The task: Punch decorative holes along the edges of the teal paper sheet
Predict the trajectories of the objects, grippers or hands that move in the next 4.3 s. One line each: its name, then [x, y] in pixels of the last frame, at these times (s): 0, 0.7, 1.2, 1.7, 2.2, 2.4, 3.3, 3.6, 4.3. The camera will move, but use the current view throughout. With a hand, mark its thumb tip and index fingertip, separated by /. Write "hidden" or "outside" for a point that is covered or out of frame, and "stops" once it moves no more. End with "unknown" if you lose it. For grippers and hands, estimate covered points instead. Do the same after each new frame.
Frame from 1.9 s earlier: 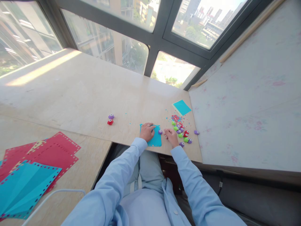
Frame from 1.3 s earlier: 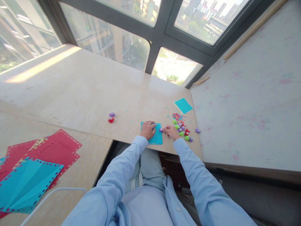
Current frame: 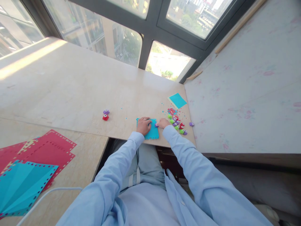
purple craft punch: [157, 126] [161, 125] [164, 125] [166, 128] [146, 132] [130, 125] [134, 126] stops
left hand: [150, 123]/[152, 123] [149, 124]/[152, 123] [150, 124]/[152, 122] [152, 124]/[154, 121] [146, 132]/[147, 125] [131, 127]/[132, 123] [135, 128]/[134, 124] stops
right hand: [156, 125]/[158, 124] [160, 125]/[159, 124] [162, 127]/[164, 122] [165, 130]/[166, 123] [153, 135]/[153, 125] [155, 135]/[155, 126] [152, 125]/[155, 119] [152, 125]/[154, 120] [156, 123]/[154, 123]

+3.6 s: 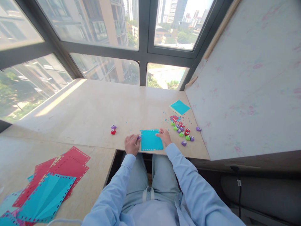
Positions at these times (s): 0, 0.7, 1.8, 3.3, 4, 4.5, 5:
right hand: [156, 134]/[158, 129] [158, 132]/[157, 132] [155, 136]/[155, 136] [156, 136]/[155, 137] [156, 136]/[155, 137] [155, 136]/[155, 137] [155, 134]/[154, 135]

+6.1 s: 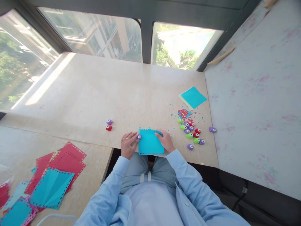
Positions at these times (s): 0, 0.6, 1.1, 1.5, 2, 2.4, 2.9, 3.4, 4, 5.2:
left hand: [138, 139]/[139, 134] [139, 139]/[138, 132] [140, 137]/[140, 132] [135, 134]/[134, 132] [137, 133]/[135, 137] [141, 136]/[136, 139] [138, 133]/[134, 136] [138, 131]/[136, 133] [141, 130]/[133, 133] [143, 132]/[135, 135]
right hand: [156, 133]/[154, 131] [162, 139]/[162, 131] [160, 140]/[156, 137] [162, 139]/[159, 135] [158, 141]/[156, 135] [158, 141]/[156, 136] [158, 141]/[156, 136] [159, 141]/[158, 135] [160, 140]/[159, 133] unknown

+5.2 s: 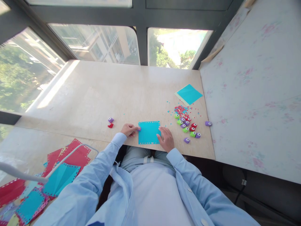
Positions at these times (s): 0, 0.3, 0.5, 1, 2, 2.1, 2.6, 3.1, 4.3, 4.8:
purple craft punch: [139, 129] [139, 129] [139, 129] [137, 128] [113, 129] stops
purple craft punch: [187, 140] [187, 140] [187, 140] [187, 140] [187, 140] [187, 140] [187, 140] [187, 140] [186, 139] [175, 135]
left hand: [141, 127]/[134, 131] [141, 128]/[134, 131] [141, 128]/[134, 131] [138, 127]/[131, 130] [111, 127]/[114, 132] [112, 128]/[115, 133] [140, 127]/[141, 134] [141, 124]/[140, 131] stops

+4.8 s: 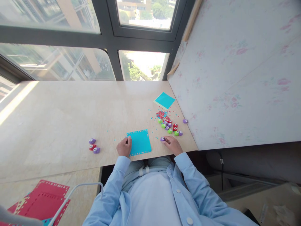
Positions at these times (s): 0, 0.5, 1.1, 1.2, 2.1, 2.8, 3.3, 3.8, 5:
purple craft punch: [163, 139] [154, 134] [153, 130] [152, 131] [152, 132] [151, 131] [150, 131] [150, 131] [150, 135]
left hand: [129, 137]/[129, 144] [129, 137]/[129, 144] [129, 137]/[129, 144] [129, 137]/[129, 144] [130, 137]/[129, 144] [143, 133]/[143, 130] [143, 132]/[145, 130] stops
right hand: [164, 141]/[162, 137] [155, 136]/[154, 133] [153, 131]/[152, 128] [153, 133]/[152, 130] [154, 133]/[151, 130] [154, 132]/[150, 129] [154, 132]/[150, 128] [152, 133]/[149, 128] [151, 137]/[149, 133]

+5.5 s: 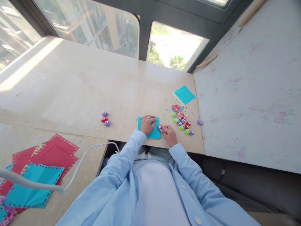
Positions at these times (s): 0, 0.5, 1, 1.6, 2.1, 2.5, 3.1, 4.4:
purple craft punch: [160, 127] [159, 126] [159, 126] [159, 126] [159, 126] [159, 126] [168, 125] [149, 135]
left hand: [154, 121]/[157, 120] [154, 121]/[157, 121] [154, 121]/[157, 120] [154, 121]/[157, 121] [154, 121]/[157, 121] [154, 121]/[157, 121] [154, 121]/[157, 121] [148, 132]/[148, 129]
right hand: [161, 129]/[159, 125] [161, 128]/[159, 124] [163, 126]/[164, 123] [159, 124]/[164, 127] [159, 124]/[164, 128] [159, 125]/[164, 128] [167, 126]/[166, 124] [154, 137]/[153, 129]

